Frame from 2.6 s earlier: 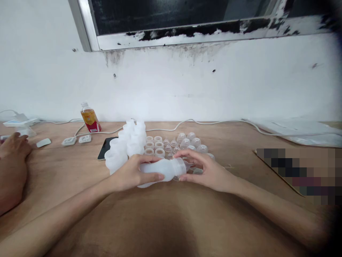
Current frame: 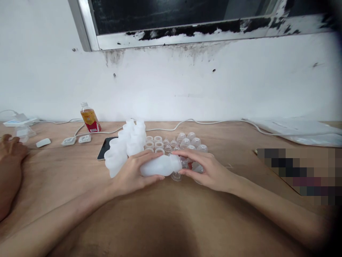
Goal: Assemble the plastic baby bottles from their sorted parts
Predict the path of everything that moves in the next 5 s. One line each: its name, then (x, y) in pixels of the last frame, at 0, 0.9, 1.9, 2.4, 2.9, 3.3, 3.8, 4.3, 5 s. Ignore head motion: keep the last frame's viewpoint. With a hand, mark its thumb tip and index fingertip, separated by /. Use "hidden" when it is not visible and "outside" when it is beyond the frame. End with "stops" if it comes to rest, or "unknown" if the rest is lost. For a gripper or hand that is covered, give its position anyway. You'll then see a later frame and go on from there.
frosted baby bottle body: (157, 166) (160, 172) (155, 168) (153, 167) (154, 169) (156, 171) (156, 175) (156, 178) (208, 123)
collar with fitted nipple: (176, 163) (180, 168) (169, 158) (166, 153) (168, 156) (173, 160) (174, 163) (174, 164) (224, 111)
clear dome cap: hidden (221, 172) (218, 176) (191, 139) (184, 146) (183, 155) (183, 159) (181, 159) (233, 104)
left hand: (164, 179)/(166, 155) (165, 183)/(168, 159) (158, 175)/(156, 157) (155, 168)/(157, 156) (156, 168)/(159, 156) (161, 172)/(163, 161) (163, 173)/(166, 162) (164, 172)/(167, 167) (165, 180)/(165, 175)
right hand: (180, 170)/(171, 156) (177, 171)/(179, 166) (222, 173)/(217, 172) (202, 142)/(194, 134) (193, 149)/(186, 140) (190, 161)/(179, 148) (189, 165)/(177, 150) (185, 166)/(174, 152) (206, 129)/(212, 117)

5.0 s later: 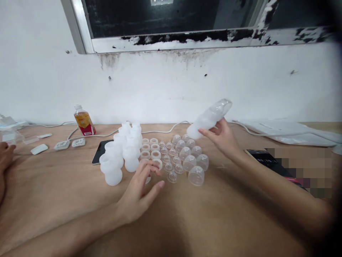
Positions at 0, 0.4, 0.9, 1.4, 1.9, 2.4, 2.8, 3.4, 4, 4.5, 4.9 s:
frosted baby bottle body: (201, 126) (210, 137) stops
collar with fitted nipple: (215, 114) (215, 126) stops
clear dome cap: (223, 108) (216, 122) stops
translucent screw ring: (146, 179) (146, 179) (146, 179) (146, 179) (146, 179) (146, 179) (146, 179) (156, 181) (156, 176) (158, 167) (158, 168)
clear silicone nipple: (172, 176) (172, 176) (172, 176) (172, 176) (172, 176) (172, 176) (172, 176) (174, 176) (172, 188) (172, 178) (174, 175)
left hand: (161, 182)/(161, 178) (165, 201)/(170, 200) (167, 205)/(169, 204) (163, 211)/(169, 191) (161, 221)/(167, 187) (160, 221)/(167, 186) (157, 208)/(166, 190) (155, 200)/(165, 193) (156, 184)/(157, 165) (160, 175)/(157, 160) (160, 177)/(157, 161)
right hand: (199, 132)/(205, 120) (206, 138)/(212, 131) (203, 140)/(209, 133) (203, 155)/(204, 135) (175, 215)/(165, 187) (175, 216)/(165, 187) (177, 207)/(166, 186) (176, 181)/(168, 167) (169, 192)/(161, 179) (169, 182)/(168, 172) (170, 177)/(170, 171)

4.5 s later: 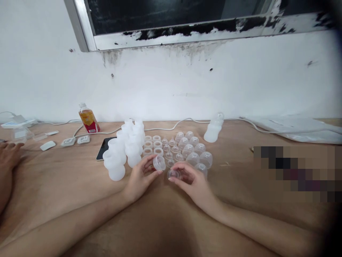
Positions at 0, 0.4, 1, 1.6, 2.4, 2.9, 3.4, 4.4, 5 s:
translucent screw ring: (159, 163) (160, 164) (161, 166) (165, 168) (164, 172) (164, 173) (164, 168) (165, 173) (164, 169)
clear silicone nipple: (174, 174) (176, 171) (172, 167) (166, 168) (164, 171) (164, 173) (164, 171) (162, 167) (164, 174)
left hand: (162, 171)/(159, 156) (162, 173)/(159, 158) (163, 175)/(161, 160) (166, 175)/(165, 162) (161, 172)/(168, 162) (164, 171)/(165, 168) (164, 170)/(160, 165) (160, 177)/(156, 176) (164, 172)/(157, 170)
right hand: (172, 178)/(170, 168) (172, 173)/(172, 167) (175, 172)/(169, 159) (166, 168)/(166, 168) (165, 171)/(163, 164) (166, 170)/(163, 169) (167, 169)/(165, 162) (168, 171)/(166, 169) (167, 171)/(165, 165)

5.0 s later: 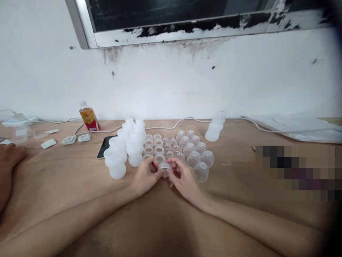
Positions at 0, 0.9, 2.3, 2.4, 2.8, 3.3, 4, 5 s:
translucent screw ring: (165, 168) (166, 170) (165, 169) (165, 169) (167, 170) (170, 173) (178, 166) (175, 160)
clear silicone nipple: (165, 173) (166, 172) (165, 171) (165, 171) (167, 171) (170, 175) (179, 162) (181, 158)
frosted baby bottle body: (115, 165) (115, 165) (115, 165) (115, 165) (115, 165) (116, 166) (156, 163) (157, 168)
left hand: (165, 170)/(158, 169) (164, 168)/(162, 172) (162, 170)/(161, 170) (161, 169)/(161, 169) (162, 177)/(162, 167) (120, 168)/(105, 158) (159, 173)/(151, 166) (158, 177)/(156, 160)
right hand: (168, 169)/(166, 164) (169, 168)/(169, 170) (168, 169)/(167, 164) (167, 169)/(165, 161) (167, 170)/(160, 162) (167, 173)/(163, 168) (181, 163)/(174, 160) (176, 168)/(169, 155)

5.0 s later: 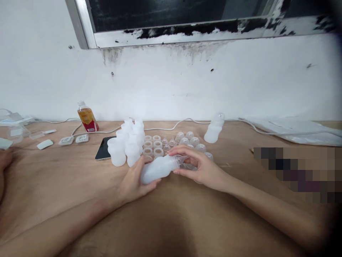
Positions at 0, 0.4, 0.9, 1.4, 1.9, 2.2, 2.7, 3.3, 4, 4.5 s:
translucent screw ring: (174, 162) (173, 164) (174, 163) (173, 161) (172, 162) (174, 163) (173, 165) (167, 153) (165, 152) (170, 158)
clear silicone nipple: (181, 160) (180, 163) (180, 161) (180, 160) (179, 160) (180, 163) (181, 164) (172, 148) (171, 146) (178, 154)
frosted baby bottle body: (156, 170) (155, 170) (156, 168) (156, 167) (157, 167) (157, 169) (157, 167) (152, 165) (151, 164) (153, 168)
clear dome cap: (200, 175) (200, 175) (200, 175) (200, 175) (200, 175) hidden hidden hidden (184, 146) (180, 154)
left hand: (158, 179)/(155, 162) (158, 179)/(158, 161) (158, 176)/(158, 160) (158, 176)/(157, 159) (159, 176)/(157, 159) (159, 179)/(158, 160) (157, 177)/(159, 161) (153, 168)/(152, 159) (152, 167)/(152, 158) (156, 171)/(155, 160)
right hand: (176, 170)/(169, 157) (176, 169)/(172, 158) (180, 168)/(169, 153) (177, 168)/(168, 153) (174, 166)/(169, 156) (177, 170)/(170, 156) (173, 165)/(175, 163) unknown

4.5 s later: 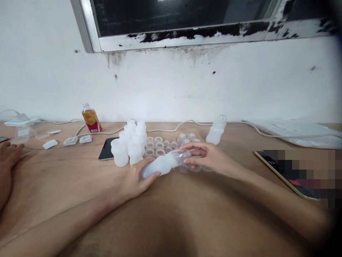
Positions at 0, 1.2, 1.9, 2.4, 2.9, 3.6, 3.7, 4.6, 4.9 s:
translucent screw ring: (172, 159) (227, 118) (233, 131) stops
clear silicone nipple: (180, 156) (236, 112) (237, 126) stops
frosted baby bottle body: (156, 168) (204, 132) (226, 143) stops
clear dome cap: (182, 156) (240, 110) (238, 126) stops
left hand: (158, 172)/(157, 161) (164, 177)/(166, 171) (163, 176)/(166, 171) (164, 178)/(166, 171) (163, 199)/(170, 174) (163, 197)/(170, 173) (163, 196)/(171, 173) (162, 194)/(171, 176) (161, 180)/(166, 169)
right hand: (185, 161)/(179, 151) (236, 111)/(228, 107) (229, 127)/(237, 123) (228, 127)/(236, 121) (182, 170)/(174, 152) (173, 195)/(166, 174) (173, 194)/(165, 174) (173, 192)/(165, 176) (175, 176)/(167, 166)

